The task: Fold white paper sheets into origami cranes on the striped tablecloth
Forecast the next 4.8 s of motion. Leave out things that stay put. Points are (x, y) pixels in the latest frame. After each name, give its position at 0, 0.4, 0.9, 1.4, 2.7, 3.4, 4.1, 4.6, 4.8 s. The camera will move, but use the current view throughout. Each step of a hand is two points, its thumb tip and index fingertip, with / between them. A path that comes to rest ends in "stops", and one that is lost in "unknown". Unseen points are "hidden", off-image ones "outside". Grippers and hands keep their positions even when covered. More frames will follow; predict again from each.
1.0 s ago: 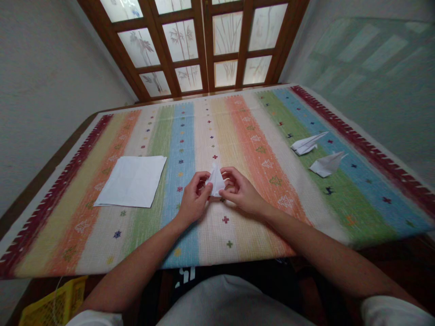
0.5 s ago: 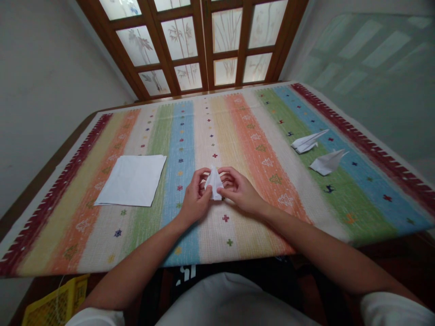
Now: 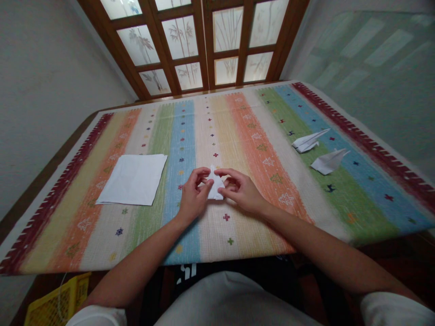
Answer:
white origami crane: (215, 186) (216, 187) (220, 191) (223, 190) (222, 187) (226, 186) (225, 177) stops
left hand: (213, 180)/(210, 173) (213, 180)/(211, 176) (221, 186)/(212, 178) (229, 200)/(225, 198) (228, 198)/(225, 196) (228, 199)/(226, 193) (220, 187)/(215, 182) (219, 186)/(216, 182) (218, 183)/(215, 182)
right hand: (218, 191)/(213, 176) (217, 190)/(215, 176) (218, 183)/(215, 178) (222, 178)/(221, 177) (219, 183)/(221, 184) (223, 174)/(225, 179) (225, 176)/(223, 169) (223, 180)/(223, 179) (223, 180)/(224, 166)

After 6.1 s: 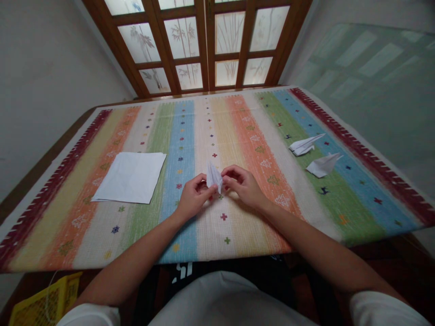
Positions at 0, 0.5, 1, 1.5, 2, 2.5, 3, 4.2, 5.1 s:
white origami crane: (214, 177) (215, 180) (216, 180) (219, 185) (220, 186) (221, 186) (221, 187) stops
left hand: (219, 186)/(213, 187) (217, 183)/(214, 184) (219, 188)/(218, 182) (220, 189)/(225, 184) (220, 189)/(226, 179) (220, 189)/(225, 180) (226, 202)/(224, 180) (224, 198)/(225, 181) (221, 195)/(225, 183)
right hand: (221, 179)/(222, 179) (217, 182)/(218, 178) (220, 179)/(222, 182) (222, 180)/(219, 169) (223, 181)/(226, 174) (224, 182)/(227, 176) (226, 181)/(227, 180) (225, 181)/(227, 184) (229, 189)/(227, 186)

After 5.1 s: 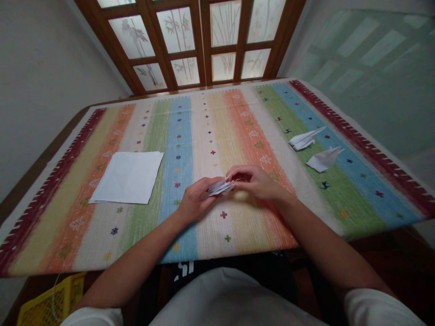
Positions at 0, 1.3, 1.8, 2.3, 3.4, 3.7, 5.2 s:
white origami crane: (221, 187) (214, 182) (217, 183) stops
left hand: (220, 193)/(224, 181) (221, 191)/(215, 182) (212, 184)/(211, 174) (209, 182)/(209, 182) (208, 182)/(204, 175) (215, 183)/(205, 179) (218, 189)/(206, 185)
right hand: (228, 187)/(226, 184) (217, 182)/(221, 174) (223, 181)/(223, 181) (222, 182)/(219, 177) (223, 184)/(219, 182) stops

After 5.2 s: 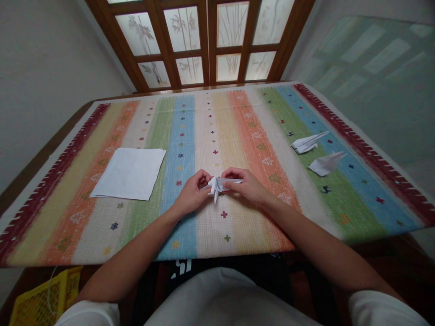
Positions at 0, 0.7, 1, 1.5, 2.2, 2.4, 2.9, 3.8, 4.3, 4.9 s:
white origami crane: (217, 186) (218, 185) (218, 184) (219, 184) (218, 180) (218, 181) (218, 179) (238, 158) (295, 138) (288, 142)
left hand: (219, 189)/(207, 184) (216, 181)/(215, 184) (215, 182)/(215, 184) (217, 189)/(214, 182) (214, 179)/(212, 174) (213, 177)/(210, 176) (211, 176)/(205, 175) (203, 168)/(203, 166) (205, 168)/(204, 169) (190, 168)/(192, 164)
right hand: (222, 185)/(222, 182) (224, 184)/(218, 181) (225, 183)/(219, 180) (225, 184)/(220, 179) (223, 182)/(221, 171) (224, 178)/(224, 171) (225, 176)/(225, 169) (246, 158)/(243, 156) (297, 140)/(293, 143) (293, 142)/(301, 131)

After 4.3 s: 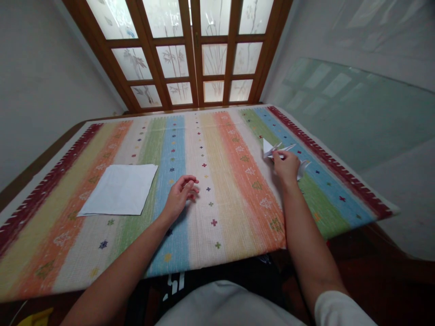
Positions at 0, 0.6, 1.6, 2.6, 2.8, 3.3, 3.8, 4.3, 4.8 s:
white paper sheet: (120, 189) (120, 189) (181, 170) (209, 175) (209, 175) (207, 172) (208, 177) stops
left hand: (195, 180)/(195, 181) (182, 181)/(183, 178) (194, 188)/(195, 191) (197, 196)/(197, 180) (192, 188)/(191, 188) (190, 185)/(185, 177) (191, 191)/(184, 169) (198, 193)/(207, 191) (199, 194)/(206, 192)
right hand: (273, 152)/(271, 155) (270, 154)/(275, 144) (228, 179)/(221, 167) (232, 175)/(231, 179) (231, 174)/(231, 178) (232, 175)/(236, 179) (232, 177)/(231, 178) (218, 194)/(210, 194) (224, 188)/(218, 190)

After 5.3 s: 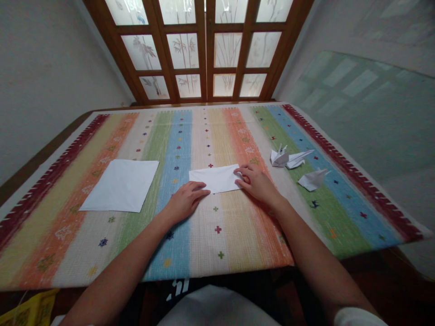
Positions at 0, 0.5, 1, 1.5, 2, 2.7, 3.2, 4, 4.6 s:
white paper sheet: (215, 179) (213, 179) (215, 180) (214, 183) (209, 182) (206, 179) (207, 179) (209, 184) (201, 177)
left hand: (202, 196)/(211, 194) (197, 193)/(204, 189) (193, 189)/(192, 171) (196, 186)/(191, 170) (208, 198)/(209, 198) (204, 191)/(207, 185) (206, 192)/(211, 190) (217, 204)/(211, 193) (190, 179)/(181, 165)
right hand: (237, 180)/(233, 174) (236, 182)/(233, 171) (236, 184)/(237, 162) (235, 182)/(234, 174) (228, 194)/(227, 179) (226, 188)/(225, 182) (229, 186)/(223, 180) (225, 195)/(225, 190) (241, 179)/(235, 171)

